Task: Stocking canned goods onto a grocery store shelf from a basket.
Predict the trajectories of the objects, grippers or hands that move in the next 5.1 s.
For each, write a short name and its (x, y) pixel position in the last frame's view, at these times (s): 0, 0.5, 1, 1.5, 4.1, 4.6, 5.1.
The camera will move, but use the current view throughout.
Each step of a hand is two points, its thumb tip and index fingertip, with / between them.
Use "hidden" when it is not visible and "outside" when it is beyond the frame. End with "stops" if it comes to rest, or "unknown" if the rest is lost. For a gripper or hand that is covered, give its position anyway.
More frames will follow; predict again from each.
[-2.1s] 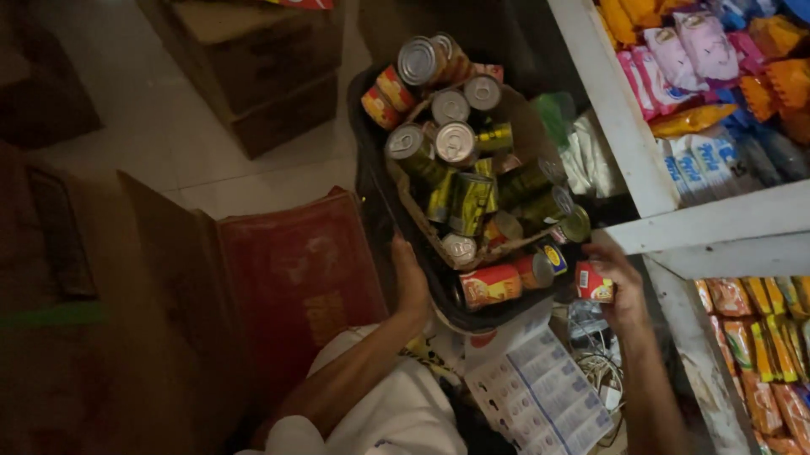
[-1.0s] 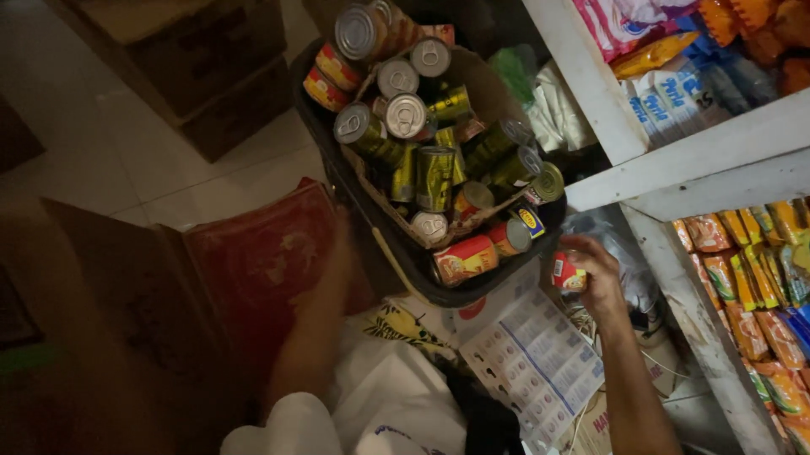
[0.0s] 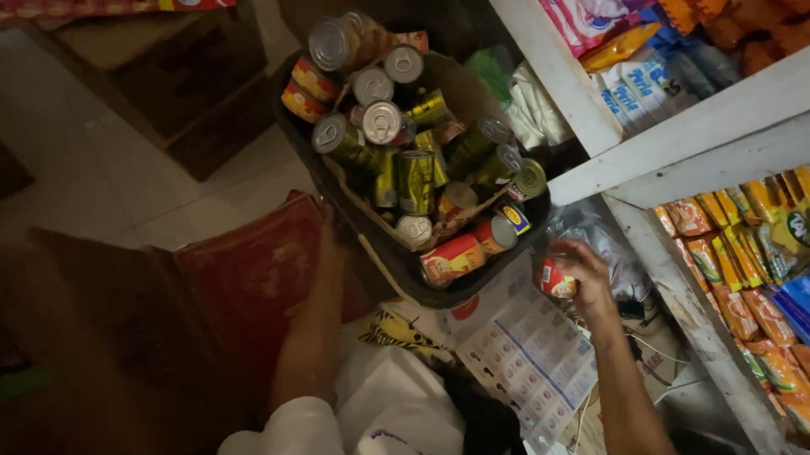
small red can with barcode: (558, 278) (571, 283) (614, 317) (702, 373) hidden hidden hidden
left hand: (327, 210)/(341, 204) (334, 212)/(339, 204) (344, 221)/(342, 207) (313, 204)/(297, 190) (504, 299)/(520, 283) (268, 75)/(261, 53) (280, 70)/(277, 58)
right hand: (561, 265)/(555, 243) (575, 272)/(571, 250) (614, 307)/(617, 283) (712, 374)/(738, 346) unknown

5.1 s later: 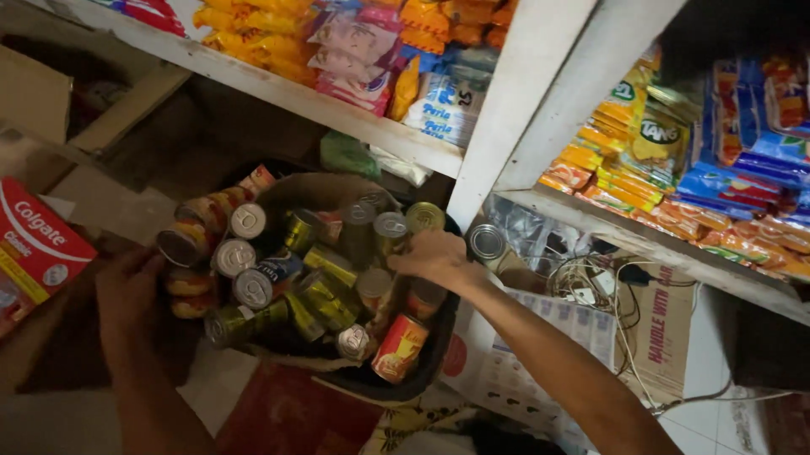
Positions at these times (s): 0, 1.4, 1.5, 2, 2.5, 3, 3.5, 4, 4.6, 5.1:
tall red can with silver lid: (424, 298) (424, 298) (424, 298) (424, 298) (454, 296) (457, 297) (482, 250) (478, 255) (443, 305) (445, 297)
tall red-orange Lucky 7 can: (399, 349) (399, 349) (399, 349) (399, 349) (425, 347) (424, 349) (397, 322) (400, 323) (396, 314) (435, 335)
left hand: (161, 259)/(157, 250) (204, 270)/(186, 254) (202, 268)/(192, 253) (267, 250)/(241, 233) (441, 347)/(446, 318) (432, 350)/(440, 323) (419, 332)/(390, 291) (424, 332)/(390, 287) (416, 318)/(377, 279) (452, 342)/(448, 305)
right hand: (389, 262)/(419, 267) (409, 278)/(417, 273) (411, 277)/(420, 273) (462, 261)/(460, 253) (445, 324)/(442, 274) (442, 313)/(439, 275) (470, 270)/(477, 226) (478, 268)/(482, 224) (445, 327)/(435, 281) (463, 293)/(450, 267)

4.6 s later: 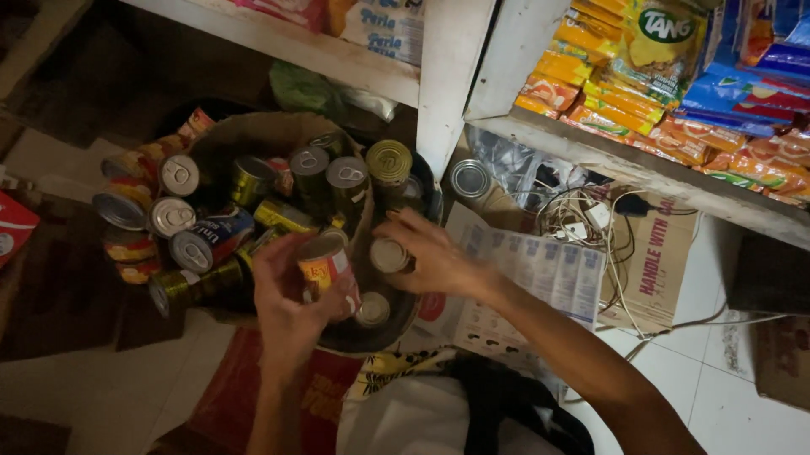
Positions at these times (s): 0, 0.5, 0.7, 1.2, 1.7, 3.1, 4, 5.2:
tall red-orange Lucky 7 can: (329, 272) (379, 288) (382, 294) (368, 296) (355, 316) stops
stack of two short red-yellow cans: (133, 254) (133, 254) (133, 254) (133, 254) (133, 254) (142, 245) (145, 259) (198, 234)
left hand: (345, 277)/(299, 236) (395, 295)/(386, 259) (400, 300)/(397, 264) (388, 295)/(382, 259) (216, 260)/(149, 257) (169, 253)/(107, 219) (160, 262)/(121, 247) (232, 275)/(147, 226)
right hand: (389, 280)/(377, 231) (407, 242)/(390, 216) (390, 217)/(381, 189) (399, 190)/(396, 170) (405, 193)/(399, 180) (416, 205)/(410, 196) (423, 199)/(419, 193) (442, 184)/(438, 179)

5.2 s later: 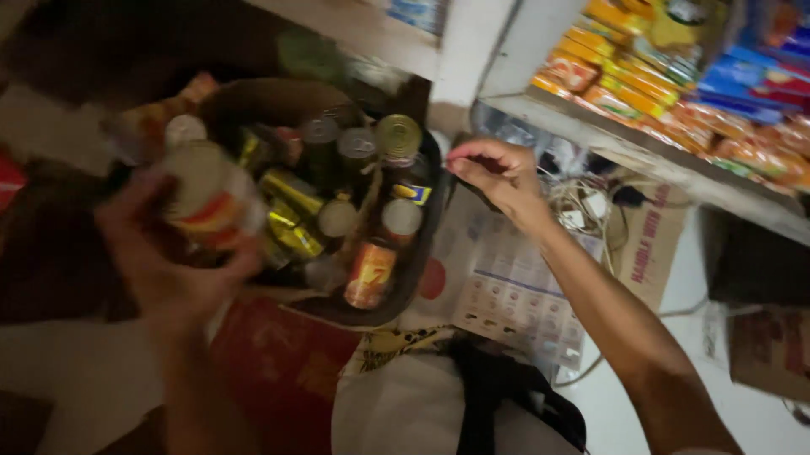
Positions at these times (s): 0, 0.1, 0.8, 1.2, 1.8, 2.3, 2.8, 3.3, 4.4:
stack of two short red-yellow cans: (210, 200) (264, 204) (503, 206) (560, 206) (593, 201) (608, 192) (600, 212) (609, 208) (578, 214)
left hand: (243, 244)/(158, 188) (291, 246)/(217, 182) (493, 247)/(475, 165) (529, 252)/(502, 160) (562, 241)/(549, 146) (574, 237)/(561, 140) (520, 229)/(566, 162) (519, 177)/(575, 177) (525, 206)/(580, 240)
right hand: (461, 162)/(457, 156) (462, 168)/(457, 160) (499, 241)/(509, 160) (580, 237)/(570, 151) (596, 232)/(603, 157) (607, 219)/(623, 155) (649, 205)/(631, 181) (643, 227)/(644, 197) (636, 242)/(587, 191)

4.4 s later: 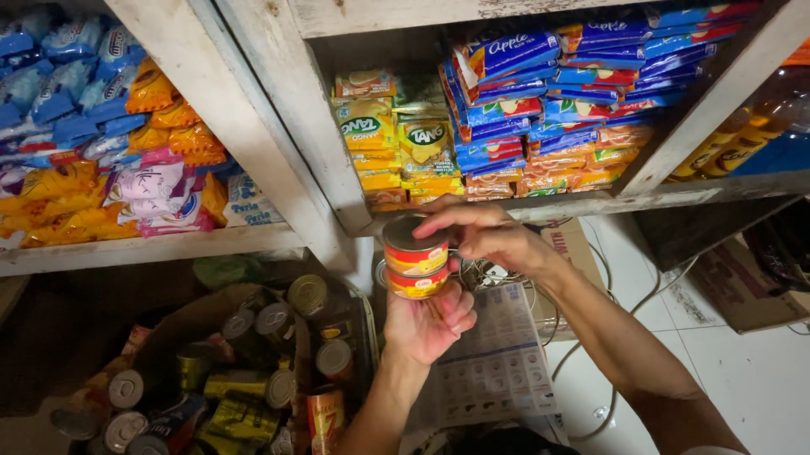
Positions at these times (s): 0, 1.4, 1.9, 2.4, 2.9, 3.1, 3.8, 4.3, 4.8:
stack of two short red-yellow cans: (416, 257) outside outside outside hidden hidden hidden hidden hidden
left hand: (406, 263)/(452, 266) (714, 24)/outside outside outside unknown
right hand: (473, 250)/(427, 234) outside outside outside outside (614, 168)/(595, 175) (319, 315)/(318, 312) (277, 338)/(291, 326) (281, 345)/(317, 322)

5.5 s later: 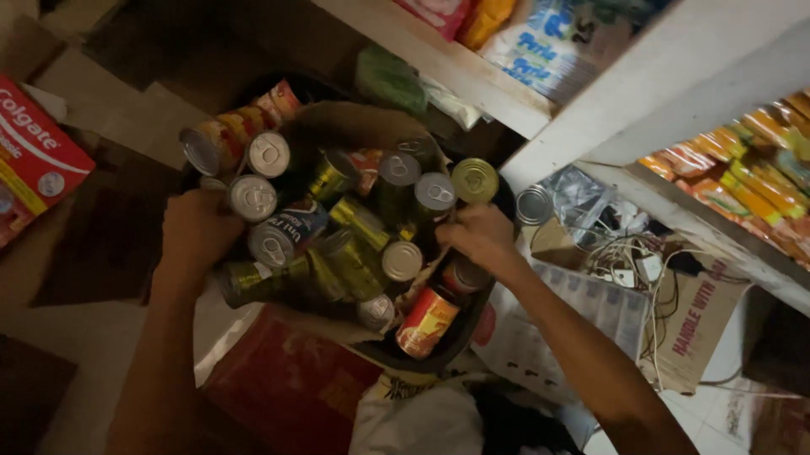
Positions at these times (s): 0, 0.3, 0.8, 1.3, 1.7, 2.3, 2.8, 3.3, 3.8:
cardboard box of assorted cans: (335, 221) (337, 223) (343, 224) (345, 215) (340, 220) (341, 217) (330, 200) (330, 212) (323, 217)
left hand: (242, 217)/(225, 214) (231, 212)/(223, 212) (227, 211)/(220, 207) (242, 207)/(230, 203) (237, 209)/(218, 211) (245, 218)/(223, 215) (252, 208)/(225, 191) (233, 224)/(198, 203) (237, 235)/(219, 232)
right hand: (439, 236)/(455, 239) (435, 238)/(442, 239) (439, 237)/(447, 236) (425, 223)/(445, 226) (421, 225)/(446, 228) (419, 226)/(446, 226) (416, 211)/(435, 215) (405, 222)/(424, 224) (413, 216)/(420, 221)

